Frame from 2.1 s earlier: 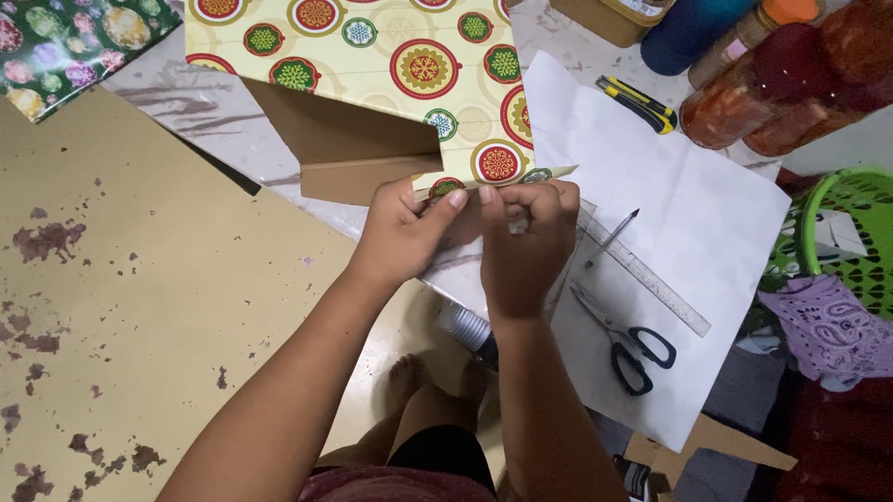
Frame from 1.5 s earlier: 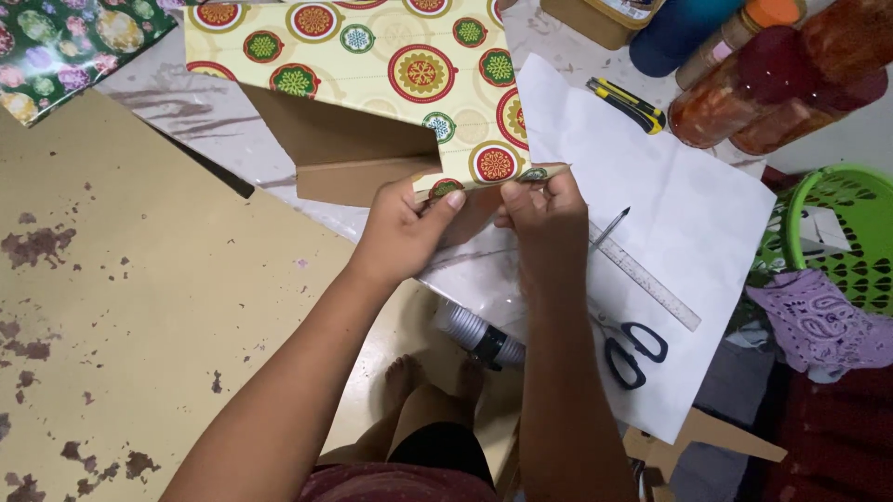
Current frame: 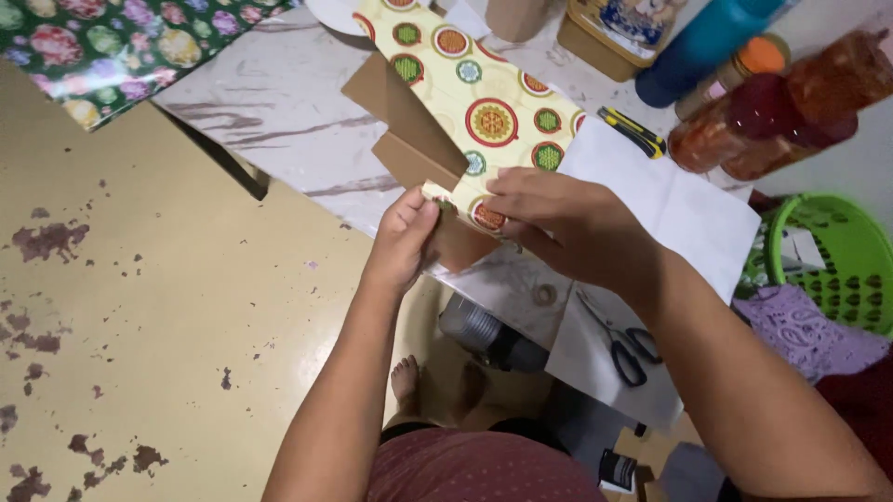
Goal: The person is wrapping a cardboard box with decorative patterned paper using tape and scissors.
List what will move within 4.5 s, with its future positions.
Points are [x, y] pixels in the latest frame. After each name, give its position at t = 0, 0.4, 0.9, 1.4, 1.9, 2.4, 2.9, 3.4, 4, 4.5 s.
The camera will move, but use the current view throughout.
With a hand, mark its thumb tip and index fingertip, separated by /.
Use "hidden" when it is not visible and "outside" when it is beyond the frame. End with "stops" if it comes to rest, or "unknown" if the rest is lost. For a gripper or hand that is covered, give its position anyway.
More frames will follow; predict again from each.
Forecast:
cardboard box covered in yellow patterned paper: [458, 132] [431, 141] [421, 151] [424, 150] [422, 148] [418, 143] [422, 140] [420, 138] [426, 134] [432, 124]
left hand: [436, 202]/[452, 192] [418, 193]/[418, 197] [430, 205]/[429, 209] [425, 202]/[438, 211] [424, 225]/[439, 217] [423, 235]/[420, 228] [418, 218]/[414, 217] [422, 213]/[418, 211] [419, 211]/[416, 206] [462, 246]/[458, 211]
right hand: [506, 227]/[489, 205] [476, 236]/[458, 219] [455, 241]/[452, 232] [449, 236]/[425, 220] [449, 230]/[429, 214] [442, 232]/[426, 208] [440, 210]/[441, 208] [433, 207]/[425, 195] [448, 204]/[437, 197] [457, 202]/[449, 199]

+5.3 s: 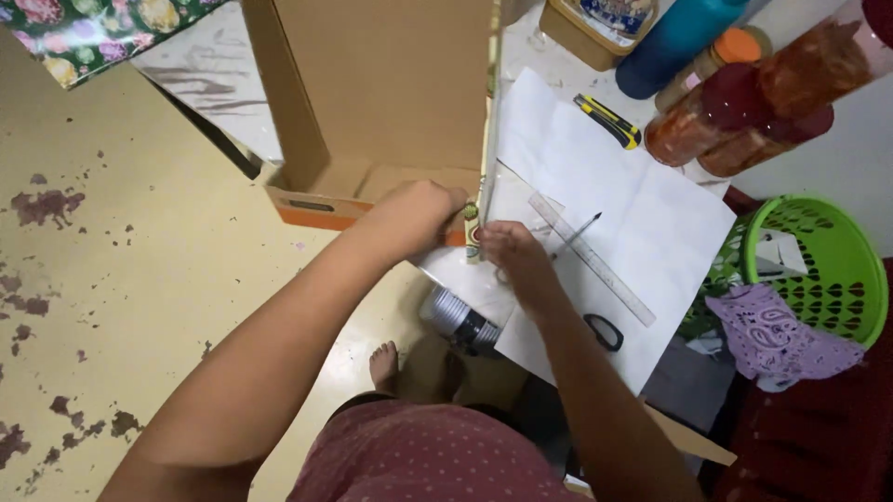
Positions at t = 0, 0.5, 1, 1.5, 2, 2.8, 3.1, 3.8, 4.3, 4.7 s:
cardboard box covered in yellow patterned paper: [398, 119] [426, 105] [400, 134] [407, 122] [399, 118] [399, 104] stops
left hand: [443, 226]/[451, 213] [449, 187]/[443, 167] [426, 218]/[410, 194] [467, 212]/[459, 173] [456, 218]/[465, 179] [435, 199]/[451, 165] [418, 186]/[444, 143] [426, 193]/[448, 166] stops
right hand: [486, 241]/[481, 234] [506, 222]/[522, 168] [481, 199]/[481, 200] [472, 191]/[474, 193] [455, 206]/[464, 201] [448, 179]/[457, 179] [456, 182]/[463, 181] [447, 199]/[451, 204] [447, 193]/[452, 196] [444, 193]/[452, 193]

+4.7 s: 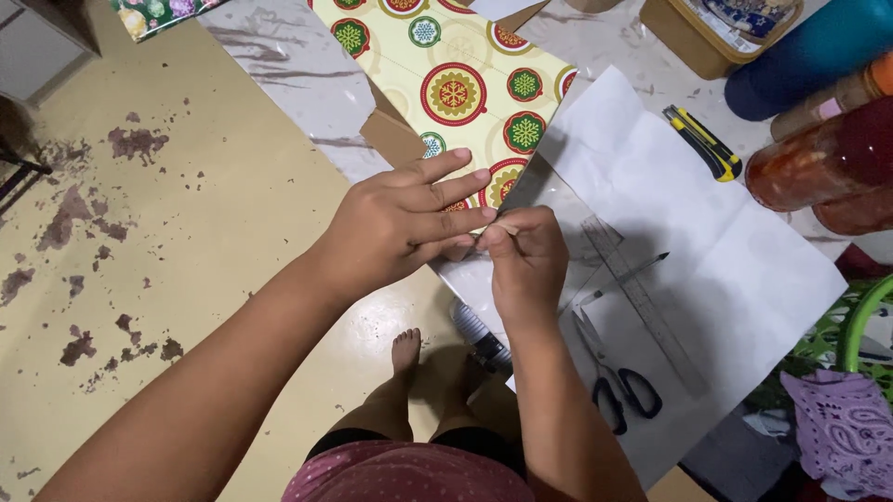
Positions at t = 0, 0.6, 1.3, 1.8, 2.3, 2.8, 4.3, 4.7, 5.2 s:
cardboard box covered in yellow patterned paper: [444, 109] [447, 107] [457, 128] stops
small roll of clear tape: hidden hidden [535, 304] [548, 364] [566, 384] [559, 346] hidden hidden hidden
dark-handled scissors: [606, 371] [606, 371] [606, 371] [606, 371] [606, 371] [606, 371] [641, 284] [610, 274] [613, 273]
left hand: [466, 239]/[488, 213] [468, 243]/[487, 167] [477, 307]/[462, 280] [511, 315]/[547, 345] [545, 364]/[544, 364] [537, 326]/[535, 331] [508, 234]/[506, 224] [512, 224]/[503, 203] [516, 225]/[497, 212]
right hand: [490, 228]/[502, 229] [500, 202]/[514, 203] [533, 330]/[539, 308] [558, 389]/[562, 373] [583, 412]/[585, 399] [566, 365]/[573, 351] [636, 358]/[646, 274] [606, 337]/[603, 257] [617, 321]/[593, 253]

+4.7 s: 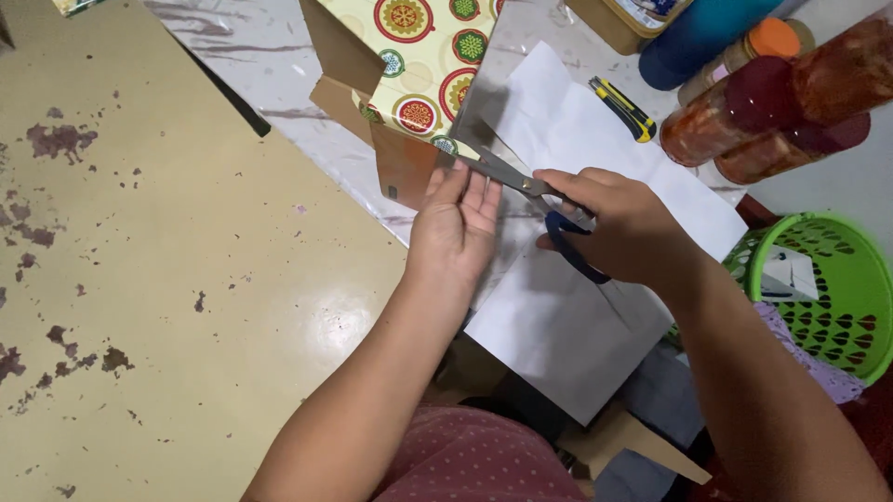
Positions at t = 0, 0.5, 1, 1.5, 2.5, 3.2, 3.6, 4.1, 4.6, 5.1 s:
small roll of clear tape: hidden hidden hidden hidden hidden [514, 271] [530, 282] [552, 290] [557, 275] [542, 244]
dark-handled scissors: [541, 195] [540, 189] [541, 184] [537, 184] [550, 254] [590, 287] [590, 287] [590, 287] [558, 301] [570, 343]
left hand: [461, 168]/[452, 155] [464, 166]/[448, 166] [464, 164]/[449, 162] [467, 165]/[454, 160] [473, 220]/[460, 208] [489, 258]/[494, 265] [492, 266]/[495, 272] [516, 279]/[512, 282] [499, 265]/[513, 271] [490, 244]/[503, 248]
right hand: [541, 247]/[534, 176] [549, 233]/[526, 175] [559, 220]/[530, 171] [552, 220]/[529, 167] [540, 268]/[555, 241] [528, 301]/[545, 271] [549, 293]/[553, 281] [568, 307]/[568, 288] [553, 325]/[561, 301] [547, 359]/[525, 336]

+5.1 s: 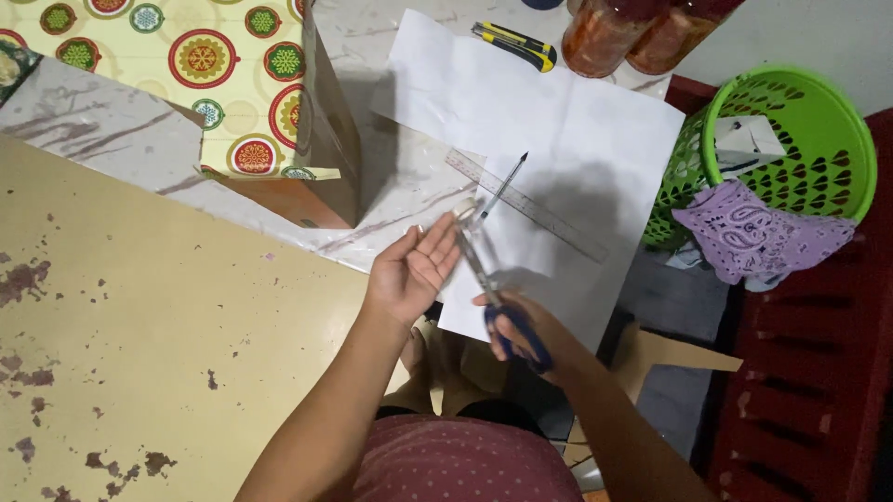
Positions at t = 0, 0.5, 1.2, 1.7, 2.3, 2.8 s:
cardboard box covered in yellow patterned paper: [230, 100] [230, 100] [230, 100] [230, 100] [230, 100] [228, 78]
small roll of clear tape: [467, 209] [469, 211] [425, 240] stops
dark-handled scissors: [493, 298] [484, 283] [509, 263] [494, 284] stops
left hand: [413, 227]/[426, 226] [415, 224]/[444, 222] [428, 245]/[399, 234] [398, 283]/[404, 258] [272, 151]/[248, 76] [298, 165]/[267, 86]
right hand: [496, 319]/[478, 303] [482, 302]/[468, 293] [515, 293]/[530, 261] [430, 256]/[421, 238] [337, 165]/[364, 71] [328, 148]/[376, 66]

